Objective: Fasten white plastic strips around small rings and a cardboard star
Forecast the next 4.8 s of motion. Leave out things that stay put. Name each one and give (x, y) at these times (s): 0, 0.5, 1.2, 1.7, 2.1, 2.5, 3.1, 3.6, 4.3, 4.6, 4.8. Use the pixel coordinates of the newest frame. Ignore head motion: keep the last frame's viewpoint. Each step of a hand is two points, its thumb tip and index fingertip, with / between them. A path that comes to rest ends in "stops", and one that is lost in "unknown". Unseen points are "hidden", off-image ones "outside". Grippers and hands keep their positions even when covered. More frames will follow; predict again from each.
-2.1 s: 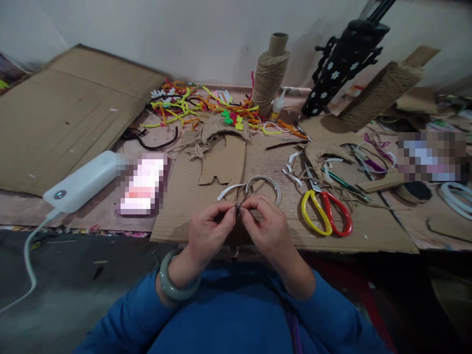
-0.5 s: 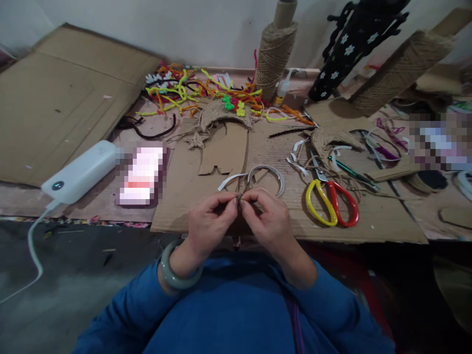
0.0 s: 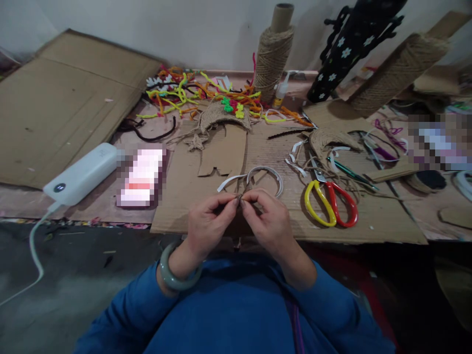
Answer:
small cardboard star: (240, 202) (238, 203) (237, 201) (237, 198) (245, 197) (261, 198) (295, 151) (269, 163) (255, 159) stops
short white plastic strip: hidden hidden hidden (235, 195) (241, 200) (256, 202) (292, 148) (268, 163) (253, 151) stops
left hand: (234, 201)/(239, 199) (233, 201)/(237, 200) (232, 200)/(237, 198) (230, 195)/(232, 195) (234, 189)/(230, 193) (247, 188)/(246, 194) (273, 167)/(273, 164) (262, 162)/(256, 172) (255, 151)/(249, 152) (253, 150)/(247, 151) (254, 150)/(245, 151)
right hand: (244, 201)/(240, 206) (243, 202)/(240, 207) (241, 199)/(238, 204) (245, 200)/(239, 201) (257, 199)/(258, 187) (267, 202)/(264, 199) (307, 154)/(300, 159) (292, 156)/(287, 131) (261, 157)/(269, 155) stops

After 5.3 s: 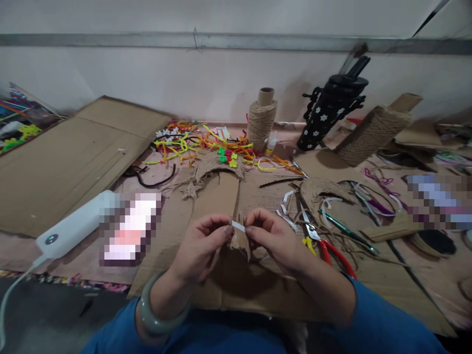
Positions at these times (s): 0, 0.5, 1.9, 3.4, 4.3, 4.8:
short white plastic strip: (239, 226) (243, 229) hidden (247, 237) (245, 240) (245, 250)
left hand: (236, 229)/(231, 223) (242, 233)/(240, 226) (240, 233)/(244, 230) (241, 230)/(240, 227) (238, 232)/(238, 237) (246, 237)/(244, 242)
right hand: (242, 232)/(248, 229) (250, 227)/(248, 233) (250, 227)/(244, 232) (249, 233)/(247, 232) (247, 236)/(243, 232) (247, 237)/(246, 239)

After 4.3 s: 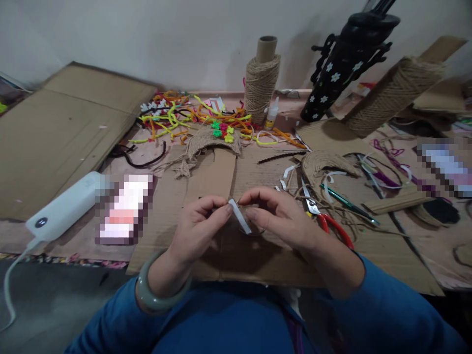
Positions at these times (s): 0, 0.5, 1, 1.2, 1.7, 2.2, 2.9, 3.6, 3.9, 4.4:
small cardboard star: (240, 210) (243, 213) (246, 221) (248, 226) (244, 220) (241, 196) (236, 203) (239, 203) (240, 203) (235, 194)
short white plastic strip: (240, 216) (240, 227) (238, 232) (239, 237) (239, 224) (244, 198) (232, 200) (235, 200) (236, 200) (231, 201)
left hand: (232, 208)/(233, 214) (241, 213)/(239, 219) (243, 218)/(240, 220) (245, 223)/(242, 225) (240, 212)/(239, 216) (238, 207)/(233, 211) (225, 205)/(222, 190) (226, 205)/(226, 190) (226, 204)/(227, 192) (221, 193)/(221, 199)
right hand: (242, 212)/(238, 208) (243, 214)/(241, 216) (245, 215)/(245, 223) (248, 222)/(252, 232) (252, 208)/(253, 217) (259, 185)/(257, 196) (241, 208)/(249, 215) (243, 206)/(249, 215) (244, 200)/(250, 211) (246, 204)/(249, 212)

